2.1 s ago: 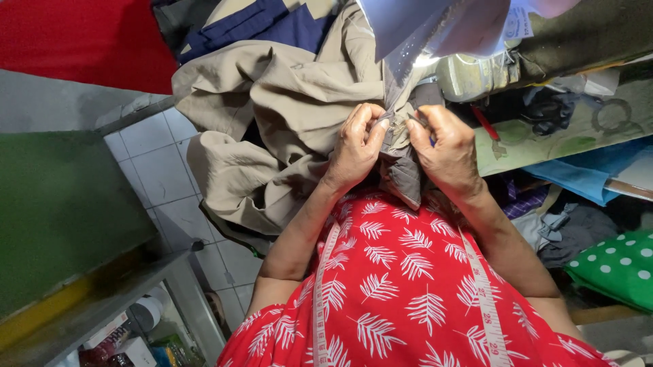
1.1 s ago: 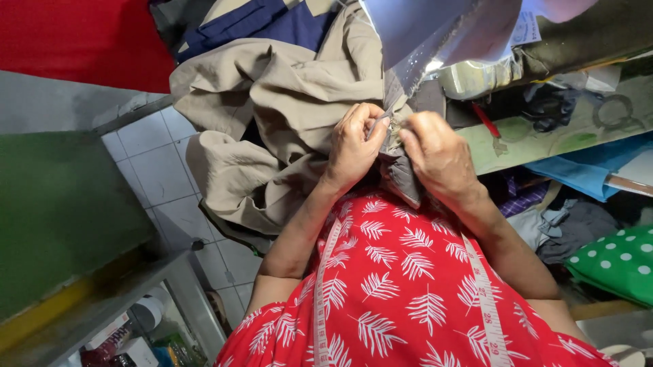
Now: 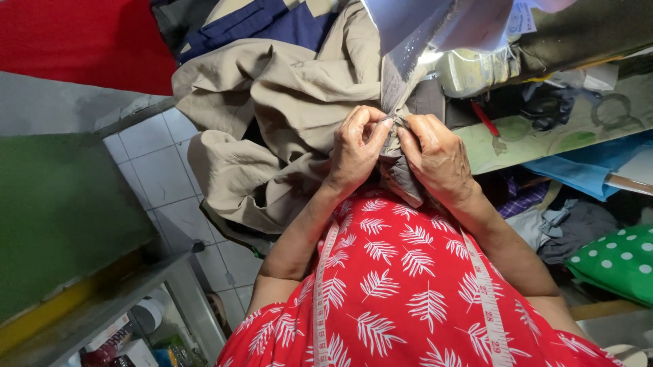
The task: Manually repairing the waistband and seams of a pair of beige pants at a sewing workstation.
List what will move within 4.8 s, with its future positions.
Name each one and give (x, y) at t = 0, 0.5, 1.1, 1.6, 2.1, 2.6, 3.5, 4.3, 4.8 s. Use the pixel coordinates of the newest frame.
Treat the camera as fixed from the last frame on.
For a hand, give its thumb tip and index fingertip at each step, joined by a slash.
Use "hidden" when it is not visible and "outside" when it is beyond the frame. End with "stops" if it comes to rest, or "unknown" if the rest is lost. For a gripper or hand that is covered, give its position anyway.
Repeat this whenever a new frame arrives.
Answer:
beige pants: (301, 122) (302, 117) (353, 108) (360, 108) (303, 127) (313, 128) (318, 130) (318, 125) (324, 122)
small thread snips: (401, 121) (400, 133) (398, 145) (402, 144) (401, 153) (407, 158) (402, 161) (419, 155) (401, 170)
left hand: (389, 120)/(386, 121) (391, 127)/(392, 126) (392, 157)/(390, 148) (394, 158)/(388, 156) (393, 159)/(390, 158) (395, 151)/(397, 153) (397, 160)/(394, 164) (386, 163)/(385, 161) (395, 163)/(392, 162)
right hand: (400, 128)/(402, 125) (411, 135)/(413, 133) (397, 162)/(406, 156) (400, 159)/(409, 154) (400, 156)/(407, 149) (404, 168)/(408, 159) (402, 170)/(406, 169) (399, 162)/(409, 152) (400, 178)/(405, 175)

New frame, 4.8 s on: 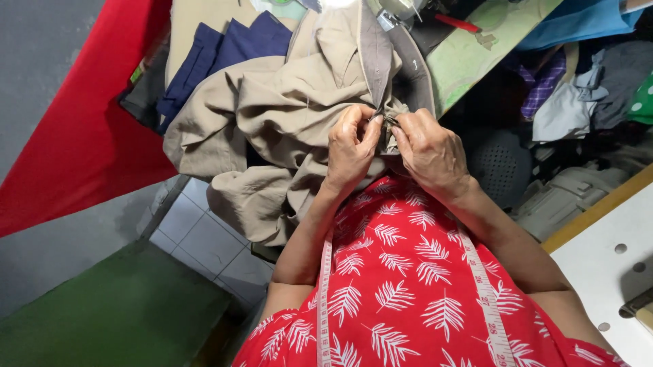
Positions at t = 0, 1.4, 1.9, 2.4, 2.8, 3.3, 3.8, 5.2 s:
beige pants: (296, 117) (370, 93) (376, 80) (357, 89) (355, 90) (337, 110) (303, 118) (281, 119)
small thread snips: (391, 120) (398, 113) hidden hidden hidden (409, 98) (420, 91) (375, 84)
left hand: (379, 116)/(377, 117) (394, 120)/(386, 120) (395, 117)/(382, 112) (393, 111)/(384, 105) (399, 115)/(386, 111) (396, 116)/(387, 117) (372, 104)/(367, 106) (367, 112)/(344, 105)
right hand: (394, 128)/(397, 122) (401, 126)/(408, 114) (406, 119)/(410, 107) (396, 115)/(403, 108) (394, 110)/(403, 99) (407, 109)/(409, 103) (399, 99)/(410, 81) (365, 81)/(363, 75)

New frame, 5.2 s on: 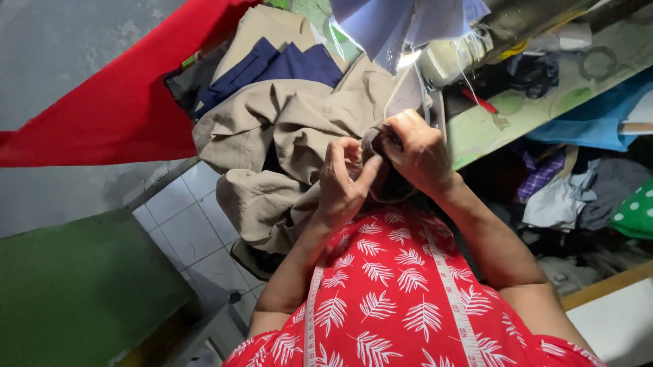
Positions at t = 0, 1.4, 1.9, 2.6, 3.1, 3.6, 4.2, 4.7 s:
beige pants: (301, 143) (311, 159) (304, 141) (317, 147) stops
small thread snips: (391, 138) (418, 165) (427, 159) (431, 164) (432, 156) (428, 150) (438, 144) (430, 141)
left hand: (377, 159)/(360, 148) (343, 104)/(331, 104) (378, 96)/(365, 87) (413, 155)/(399, 145) (405, 152)/(400, 152) (403, 154)/(398, 147) (402, 153)/(399, 153) (404, 157)/(401, 153)
right hand: (382, 132)/(382, 128) (410, 168)/(406, 159) (411, 158)/(415, 159) (411, 161)/(414, 155) (415, 155)/(421, 150) (414, 149)/(419, 149) (415, 149)/(420, 146) (413, 145)/(417, 140)

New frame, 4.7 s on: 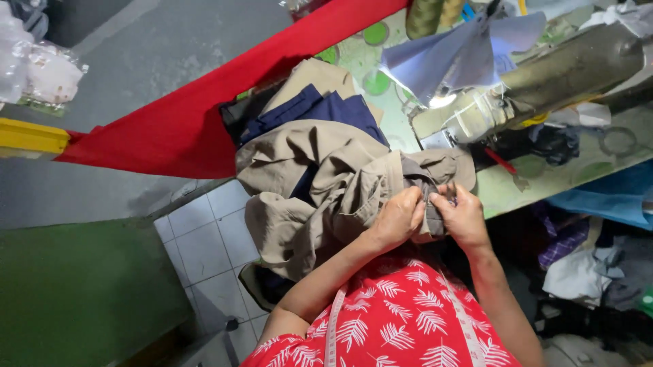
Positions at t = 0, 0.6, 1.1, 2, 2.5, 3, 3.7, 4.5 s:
small thread snips: (450, 194) (442, 209) (438, 212) (475, 207) (439, 201) (439, 202) (439, 203) (414, 226)
left hand: (423, 205)/(421, 201) (416, 205)/(412, 198) (419, 208)/(421, 200) (430, 204)/(437, 195) (430, 204)/(435, 192) (428, 202)/(433, 189) (430, 202)/(432, 188) (408, 203)/(413, 192)
right hand: (433, 195)/(437, 191) (420, 212)/(432, 196) (427, 214)/(434, 201) (459, 202)/(480, 195) (442, 210)/(445, 207) (440, 208)/(445, 207) (440, 211)/(445, 209) (419, 231)/(420, 219)

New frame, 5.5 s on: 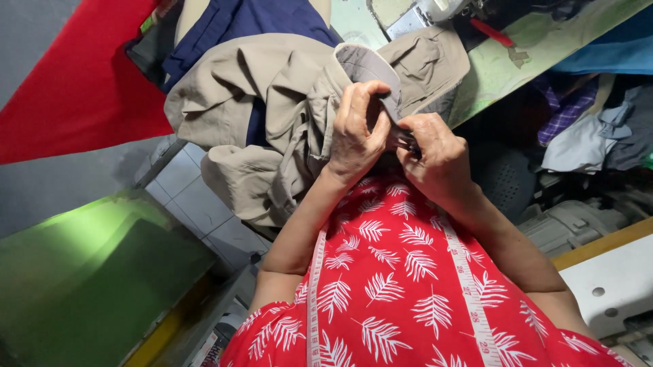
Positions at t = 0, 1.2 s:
small thread snips: (406, 143) (423, 99)
left hand: (382, 109)/(387, 88) (407, 104)/(401, 104)
right hand: (401, 138)/(396, 126) (415, 100)/(423, 94)

